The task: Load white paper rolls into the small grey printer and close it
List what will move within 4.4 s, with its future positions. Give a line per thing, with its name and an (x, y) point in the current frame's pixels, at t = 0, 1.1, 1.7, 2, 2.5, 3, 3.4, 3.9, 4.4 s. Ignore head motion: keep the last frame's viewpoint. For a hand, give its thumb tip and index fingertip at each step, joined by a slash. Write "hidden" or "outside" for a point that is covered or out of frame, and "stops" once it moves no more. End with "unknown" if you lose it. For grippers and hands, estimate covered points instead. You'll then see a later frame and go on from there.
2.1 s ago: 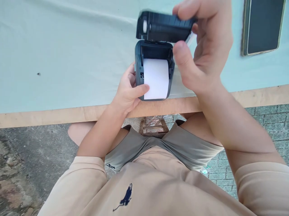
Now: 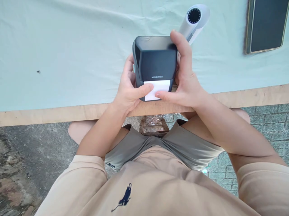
white paper roll with narrow core: (160, 67) (160, 67) (160, 67) (160, 67) (160, 67) (160, 67) (160, 69) (176, 53) (250, 15)
left hand: (154, 87)/(143, 56) (134, 56)/(152, 58) (134, 56)/(151, 61) (133, 55)/(152, 61) (134, 58)/(151, 64) (133, 57)/(150, 63) (135, 60)/(152, 65) (132, 57)/(149, 63) (132, 56)/(154, 55)
right hand: (155, 96)/(165, 34) (160, 83)/(166, 44) (160, 90)/(164, 42) (160, 89)/(165, 35) outside (168, 62)/(166, 59) (170, 73)/(174, 70) (184, 66)/(176, 54) (264, 8)/(241, 9)

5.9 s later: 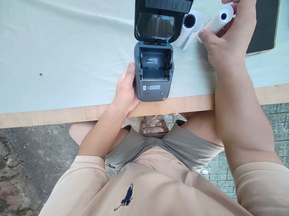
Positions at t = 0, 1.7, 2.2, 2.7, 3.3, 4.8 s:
white paper roll with narrow core: (216, 25) hidden hidden (214, 31) stops
white paper roll with wide black ribbed core: (186, 31) hidden (172, 52) (160, 64) (156, 68) (157, 71)
left hand: (131, 58)/(157, 54) (130, 59)/(148, 64) (130, 58)/(148, 64) (131, 59)/(149, 64) (128, 57)/(150, 61) (153, 89)/(148, 66)

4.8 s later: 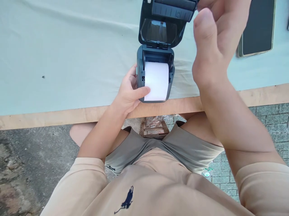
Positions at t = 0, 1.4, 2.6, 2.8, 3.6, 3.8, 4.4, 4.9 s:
left hand: (153, 90)/(147, 67) (146, 74)/(149, 65) (128, 59)/(149, 66) (128, 60)/(150, 68) (131, 59)/(149, 66) (131, 60)/(149, 65) (132, 62)/(150, 69) (131, 62)/(149, 65)
right hand: (201, 14)/outside (149, 82)/(157, 31) (155, 104)/(155, 50) (168, 81)/(160, 46) (159, 86)/(161, 33) (158, 86)/(153, 43) (185, 12)/(168, 27) (162, 64)/(156, 60)

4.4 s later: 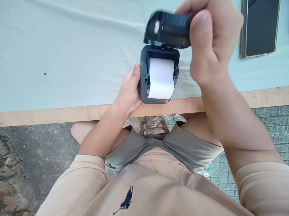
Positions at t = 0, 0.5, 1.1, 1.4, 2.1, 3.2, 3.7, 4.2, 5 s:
white paper roll with narrow core: (217, 33) (217, 33) (217, 33) (217, 33) (217, 33) (217, 33) (220, 29) (197, 43) (161, 64)
white paper roll with wide black ribbed core: (162, 68) (162, 68) (161, 71) (165, 64) (219, 24) (189, 42) stops
right hand: (194, 11)/(174, 26) (167, 64)/(161, 60) (167, 70)/(166, 69) (170, 73)/(163, 64) (228, 15)/(225, 19) unknown

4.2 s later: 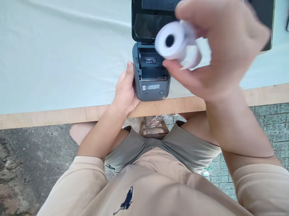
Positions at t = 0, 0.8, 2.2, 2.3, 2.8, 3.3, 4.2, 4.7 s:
white paper roll with narrow core: (192, 42) (156, 64) (151, 68) (152, 69) (155, 70) stops
left hand: (129, 59)/(148, 62) (128, 58)/(145, 62) (149, 81)/(144, 64) (150, 83)/(144, 64) (152, 84)/(147, 65) (144, 71)/(146, 64) (145, 74)/(149, 64) (144, 74)/(148, 64)

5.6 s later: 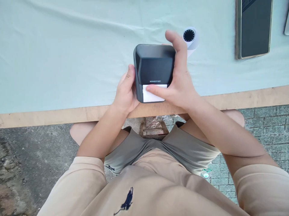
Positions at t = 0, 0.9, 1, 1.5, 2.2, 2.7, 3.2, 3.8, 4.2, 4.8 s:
white paper roll with narrow core: (156, 71) (156, 71) (156, 71) (156, 71) (158, 73) (160, 68) (236, 15) (233, 25) (221, 29) (215, 34)
left hand: (131, 60)/(153, 61) (133, 59)/(149, 64) (132, 60)/(150, 65) (135, 62)/(151, 68) (134, 64)/(148, 68) (133, 63)/(149, 68) (128, 61)/(148, 66) stops
right hand: (149, 87)/(161, 34) (155, 92)/(157, 47) (159, 90)/(160, 47) (198, 13)/(182, 14) (163, 72)/(161, 71) (168, 73)/(163, 70) (244, 21)/(208, 26) (216, 34)/(236, 21) (196, 42)/(196, 30) (237, 31)/(243, 0)

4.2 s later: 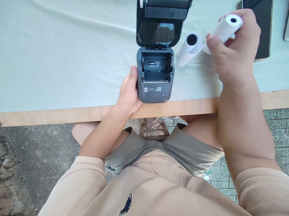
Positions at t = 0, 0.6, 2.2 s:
white paper roll with narrow core: (222, 34) (217, 39) hidden
right hand: (198, 45)/(198, 34) (238, 36)/(243, 7) unknown

